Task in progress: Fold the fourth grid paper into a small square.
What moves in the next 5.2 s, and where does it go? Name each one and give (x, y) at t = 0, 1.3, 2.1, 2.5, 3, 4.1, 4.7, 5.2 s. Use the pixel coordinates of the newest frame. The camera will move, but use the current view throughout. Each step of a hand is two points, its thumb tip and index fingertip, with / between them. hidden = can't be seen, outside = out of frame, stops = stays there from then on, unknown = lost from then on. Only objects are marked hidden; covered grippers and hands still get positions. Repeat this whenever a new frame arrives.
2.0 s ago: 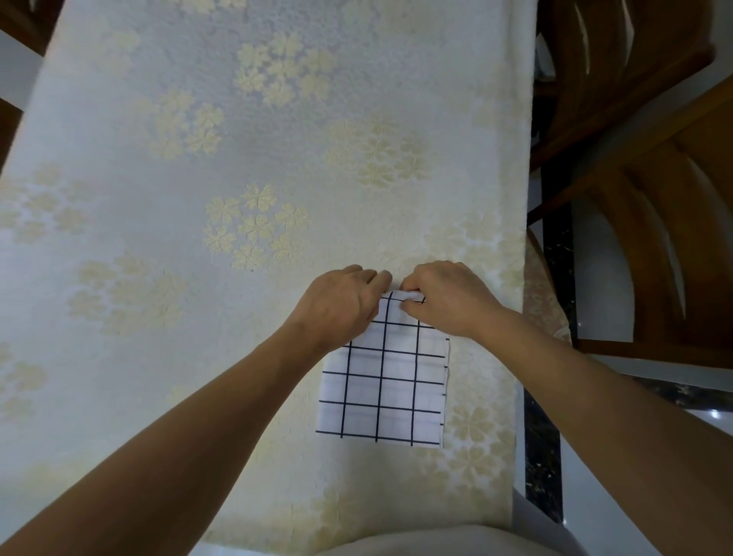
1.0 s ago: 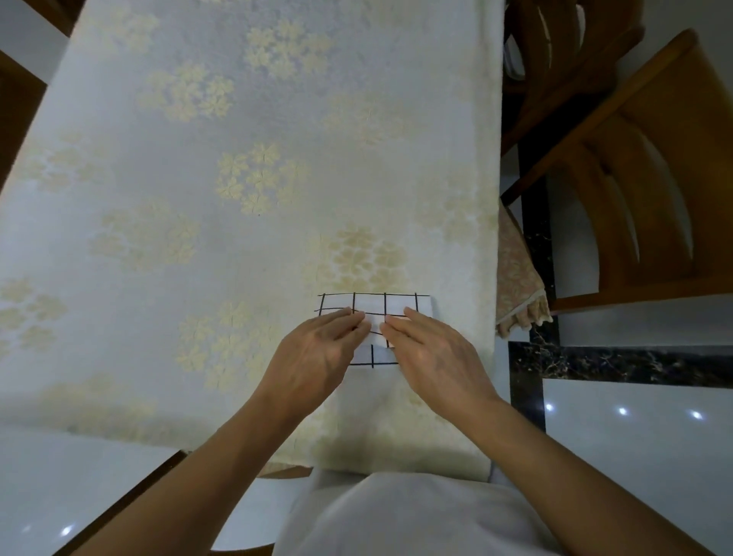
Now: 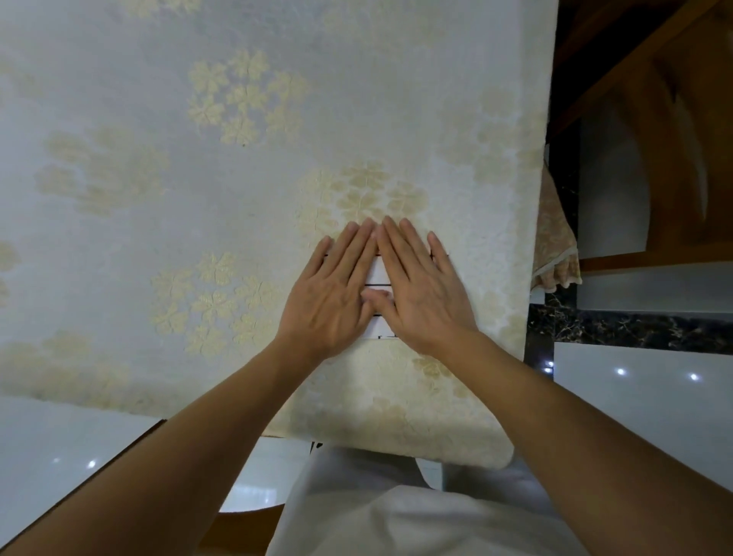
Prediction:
white grid-patterned sheet: (378, 296) (379, 295) (383, 287) (397, 269) (418, 303) outside outside outside
left hand: (378, 289)/(367, 236) (304, 277)/(299, 283) (318, 286)/(317, 297) (311, 267)/(321, 258) (322, 314)/(341, 314) outside outside outside
right hand: (369, 287)/(388, 232) (447, 279)/(461, 281) (445, 270)/(446, 288) (469, 244)/(478, 241) (502, 253)/(496, 288) outside outside outside

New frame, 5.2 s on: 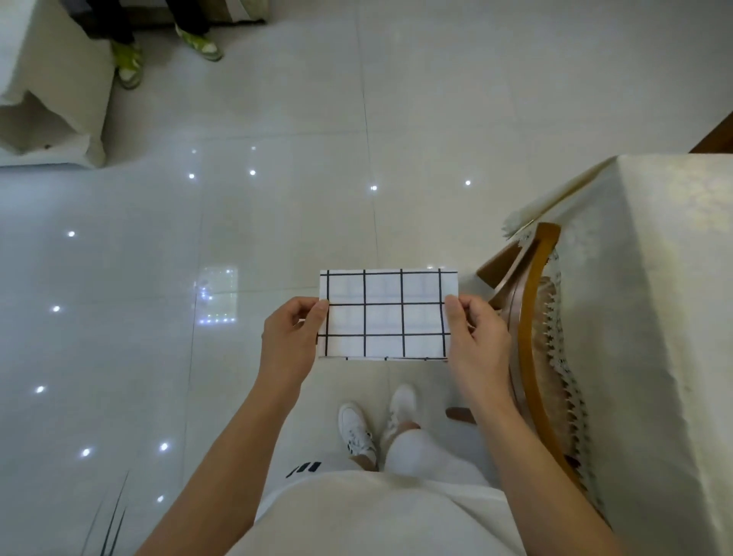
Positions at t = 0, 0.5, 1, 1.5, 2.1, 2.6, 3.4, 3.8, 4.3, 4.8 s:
white grid-patterned sheet: (386, 314) (391, 179) (458, 72) outside outside outside outside outside outside outside
left hand: (319, 301)/(328, 309) (336, 169)/(342, 177) (408, 57)/(412, 65) outside outside outside outside outside outside outside
right hand: (451, 299)/(442, 314) (447, 162)/(438, 179) (514, 63)/(503, 82) outside/(549, 3) outside outside outside outside outside outside

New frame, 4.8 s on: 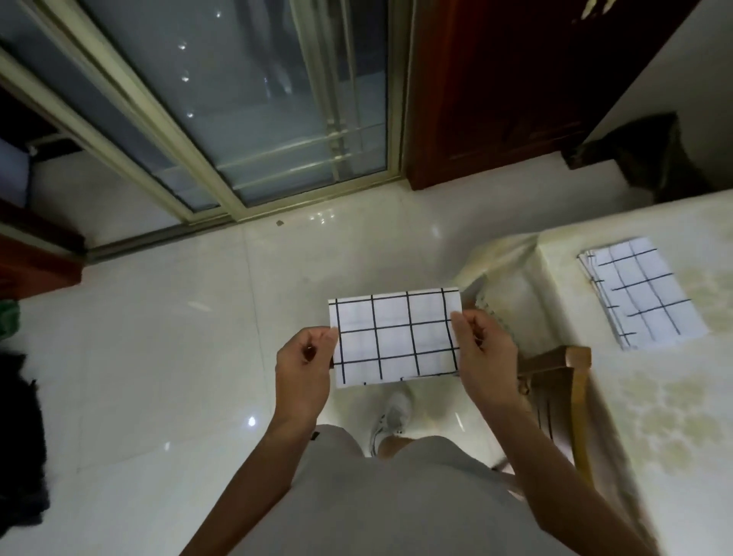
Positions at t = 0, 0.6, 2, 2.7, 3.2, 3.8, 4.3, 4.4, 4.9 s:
white grid-patterned sheet: (395, 337) (531, 258) (655, 286) (671, 276) (660, 283) (653, 286) (660, 282) (655, 285) (662, 285)
left hand: (330, 332)/(338, 338) (478, 220)/(483, 227) (641, 239)/(636, 241) (597, 253)/(626, 244) (601, 276)/(639, 254) (591, 284)/(630, 262) (579, 311)/(623, 295) (577, 313)/(621, 298) (591, 312)/(633, 299)
right hand: (457, 316)/(453, 332) (603, 280)/(586, 288) (700, 334)/(680, 337) (655, 353)/(670, 338) (622, 338)/(674, 315) (620, 336)/(660, 324) (629, 328)/(636, 314) (612, 329)/(636, 318) (604, 334)/(644, 319)

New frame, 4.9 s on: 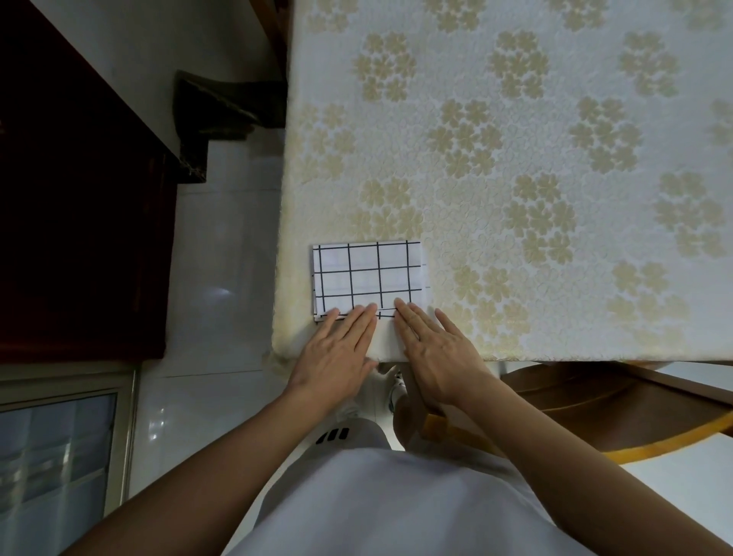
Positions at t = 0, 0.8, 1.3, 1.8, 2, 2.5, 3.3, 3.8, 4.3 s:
left hand: (378, 356)/(374, 308) (356, 335)/(353, 306) (337, 284)/(350, 245) (348, 329)/(346, 295) (342, 349)/(338, 314) (339, 356)/(324, 318) (324, 295)/(341, 254) (343, 318)/(336, 284) (350, 344)/(328, 302)
right hand: (403, 352)/(396, 306) (402, 332)/(392, 296) (397, 288)/(388, 253) (404, 321)/(388, 289) (407, 342)/(391, 308) (407, 351)/(396, 310) (406, 292)/(393, 253) (413, 317)/(400, 277) (407, 346)/(401, 295)

